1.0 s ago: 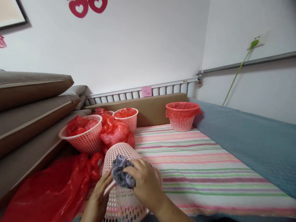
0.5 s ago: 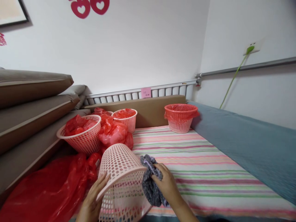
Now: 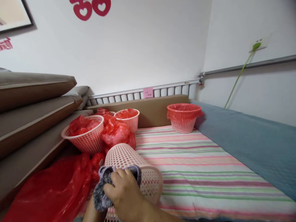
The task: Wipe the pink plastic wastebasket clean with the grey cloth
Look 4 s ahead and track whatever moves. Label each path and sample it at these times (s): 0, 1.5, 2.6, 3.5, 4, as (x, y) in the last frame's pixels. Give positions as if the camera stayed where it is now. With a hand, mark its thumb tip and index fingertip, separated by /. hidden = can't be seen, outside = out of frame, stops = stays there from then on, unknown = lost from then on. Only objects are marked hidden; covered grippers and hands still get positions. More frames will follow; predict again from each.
pink plastic wastebasket: (130, 179) (123, 181) (122, 185) (118, 191) (118, 191)
grey cloth: (109, 185) (134, 173) (113, 175) (131, 169) (138, 170)
left hand: (110, 183)/(111, 174) (111, 181)/(119, 170) (111, 182)/(114, 174) (104, 187)/(110, 175) (104, 187)/(110, 174)
right hand: (106, 198)/(110, 193) (139, 174)/(133, 166) (120, 181)/(114, 177) (133, 169)/(128, 163) (140, 167)/(136, 160)

